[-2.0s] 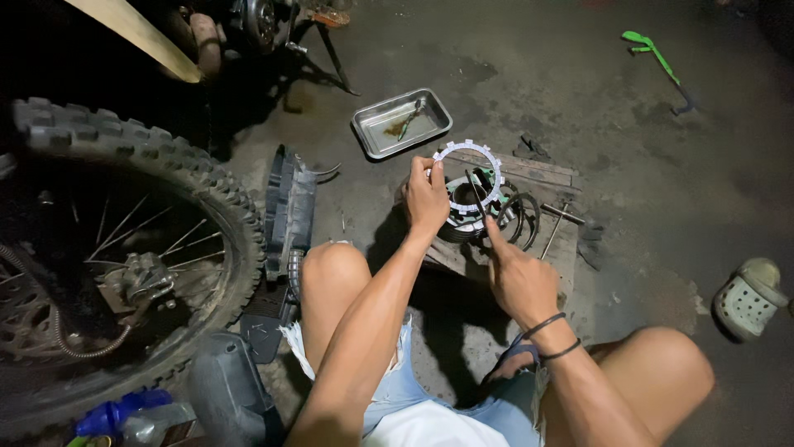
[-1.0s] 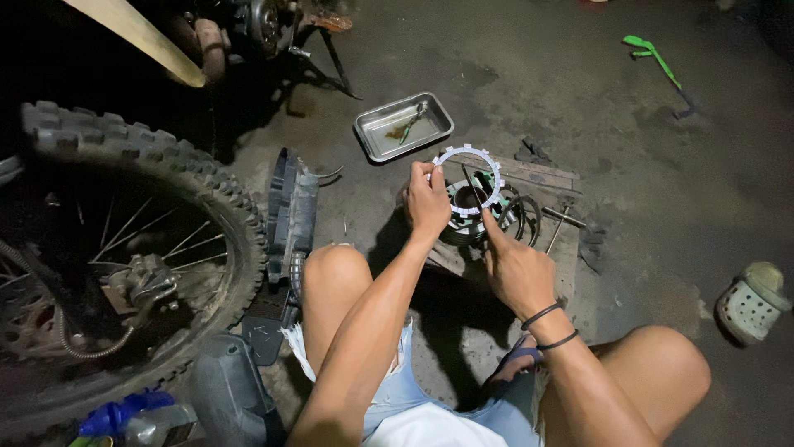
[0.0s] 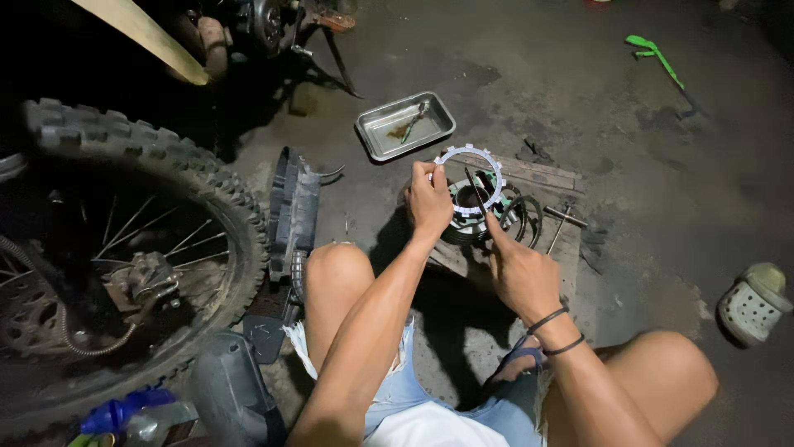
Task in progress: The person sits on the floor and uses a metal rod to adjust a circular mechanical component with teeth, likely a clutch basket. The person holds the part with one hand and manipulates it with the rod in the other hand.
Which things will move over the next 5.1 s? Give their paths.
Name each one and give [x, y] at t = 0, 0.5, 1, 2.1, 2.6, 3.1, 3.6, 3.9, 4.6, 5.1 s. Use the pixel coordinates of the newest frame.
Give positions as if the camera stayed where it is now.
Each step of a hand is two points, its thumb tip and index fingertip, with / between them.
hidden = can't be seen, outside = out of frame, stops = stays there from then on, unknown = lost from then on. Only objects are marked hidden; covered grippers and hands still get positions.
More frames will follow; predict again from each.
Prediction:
long dark metal file: [480, 201] [485, 207] [530, 206] [498, 240] [498, 239] [504, 237] [504, 239] [506, 237] [507, 252] [503, 246]
left hand: [439, 169]/[437, 172] [439, 169]/[437, 171] [443, 170]/[441, 171] [438, 171]/[437, 177] [440, 179]/[434, 176] [440, 169]/[444, 194] [436, 173]/[444, 188] [436, 172]/[442, 184] [442, 169]/[443, 184] [438, 171]/[438, 166]
right hand: [498, 257]/[488, 216] [497, 265]/[488, 223] [530, 249]/[536, 209] [513, 288]/[507, 250] [513, 287]/[507, 250] [519, 283]/[513, 246] [520, 287]/[516, 249] [521, 287]/[518, 249] [519, 296]/[515, 256] [518, 302]/[515, 261]

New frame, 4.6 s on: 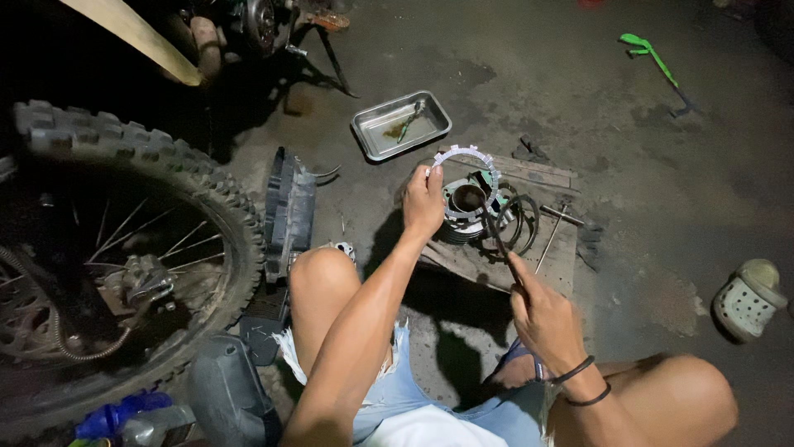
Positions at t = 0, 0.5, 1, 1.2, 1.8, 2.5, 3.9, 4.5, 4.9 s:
long dark metal file: [504, 252] [500, 246] [499, 250] [499, 250] [494, 241] [476, 208] [517, 245] [495, 244] [491, 235]
left hand: [437, 169]/[439, 183] [434, 171]/[434, 165] [435, 171]/[435, 165] [436, 169]/[436, 166] [434, 170]/[436, 168] [432, 169]/[433, 164] [436, 169]/[435, 167] stops
right hand: [516, 295]/[512, 256] [515, 301]/[511, 261] [516, 306]/[510, 265] [515, 308]/[510, 266] [510, 301]/[505, 260] [492, 267]/[484, 224] [535, 300]/[533, 270] [515, 311]/[515, 274] [515, 299]/[507, 265]

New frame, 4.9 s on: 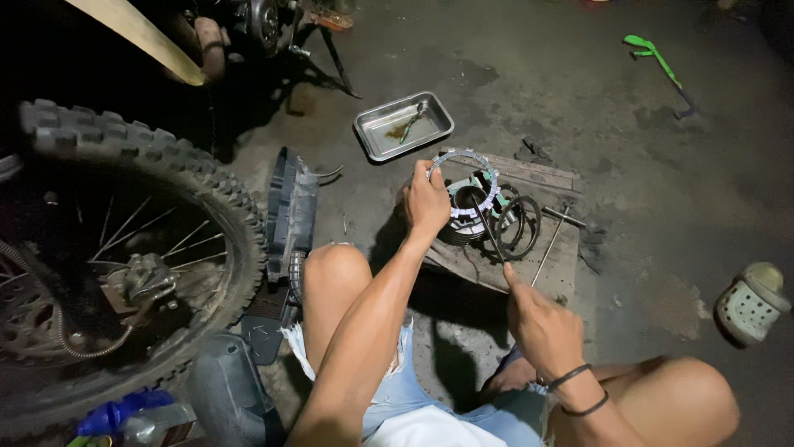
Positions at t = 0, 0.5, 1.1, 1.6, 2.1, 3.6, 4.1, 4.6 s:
long dark metal file: [493, 237] [474, 203] [486, 225] [490, 233] [475, 204] [495, 233] [477, 199] [497, 241]
right hand: [516, 301]/[508, 267] [496, 268]/[485, 230] [510, 295]/[498, 258] [514, 302]/[507, 265] [501, 271]/[487, 234] [521, 306]/[511, 270] [502, 272]/[488, 230] [526, 316]/[511, 275]

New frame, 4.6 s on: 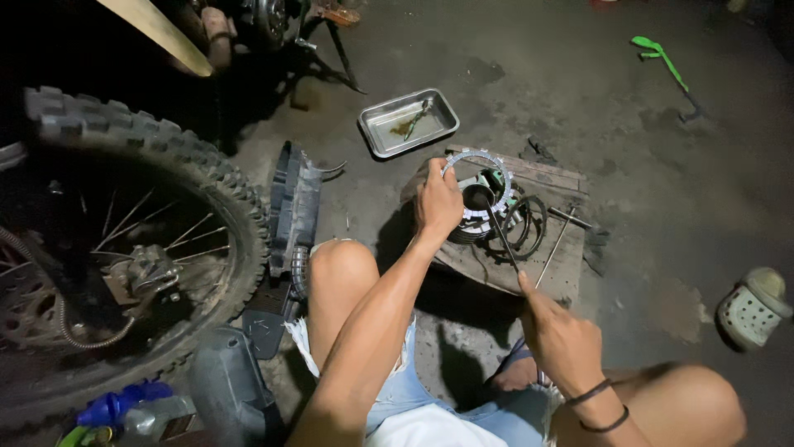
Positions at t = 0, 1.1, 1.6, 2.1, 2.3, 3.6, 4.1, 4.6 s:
long dark metal file: [504, 241] [502, 237] [490, 208] [492, 213] [501, 232] [501, 231] [492, 217] [484, 193]
right hand: [531, 316]/[518, 275] [524, 304]/[517, 270] [513, 278]/[501, 238] [516, 285]/[504, 243] [527, 314]/[518, 269] [521, 302]/[517, 263] [512, 291]/[503, 249] [508, 261]/[495, 219]

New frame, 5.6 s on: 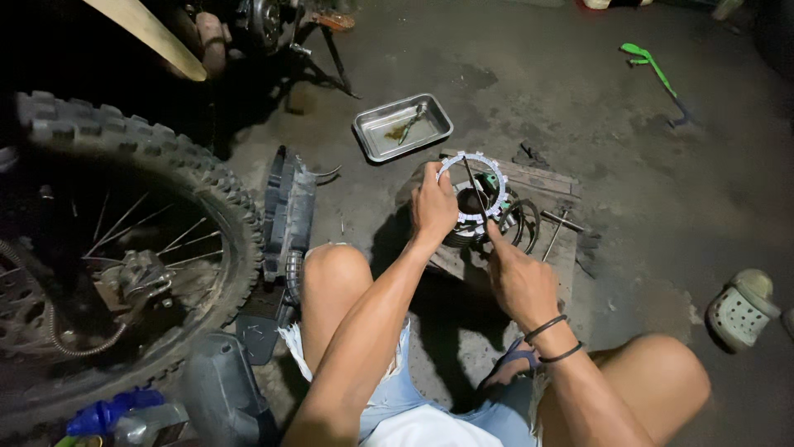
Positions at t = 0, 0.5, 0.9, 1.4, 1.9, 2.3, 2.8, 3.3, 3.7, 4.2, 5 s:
long dark metal file: [478, 194] [490, 228] [488, 219] [481, 201] [490, 226] [479, 199] [514, 228] [498, 240] [495, 240] [487, 214] [484, 214]
right hand: [497, 263]/[487, 223] [515, 300]/[504, 261] [510, 291]/[501, 251] [499, 275]/[491, 230] [510, 293]/[505, 258] [495, 264]/[493, 227] [525, 295]/[525, 254] [515, 309]/[514, 267] [516, 313]/[512, 270] [507, 284]/[496, 246] [509, 283]/[497, 243]

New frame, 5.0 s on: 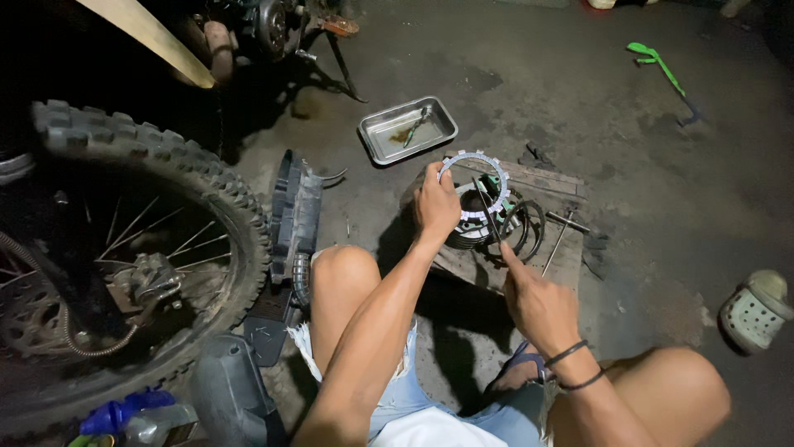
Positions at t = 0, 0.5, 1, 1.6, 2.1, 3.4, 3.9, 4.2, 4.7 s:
long dark metal file: [489, 215] [494, 224] [485, 203] [500, 240] [484, 201] [485, 205] [531, 236] [503, 238] [504, 254]
right hand: [514, 284]/[501, 244] [514, 289]/[508, 254] [502, 268]/[500, 230] [519, 314]/[514, 271] [504, 271]/[496, 230] [508, 279]/[499, 235] [538, 301]/[544, 260] [523, 313]/[520, 268] [517, 323]/[516, 278]

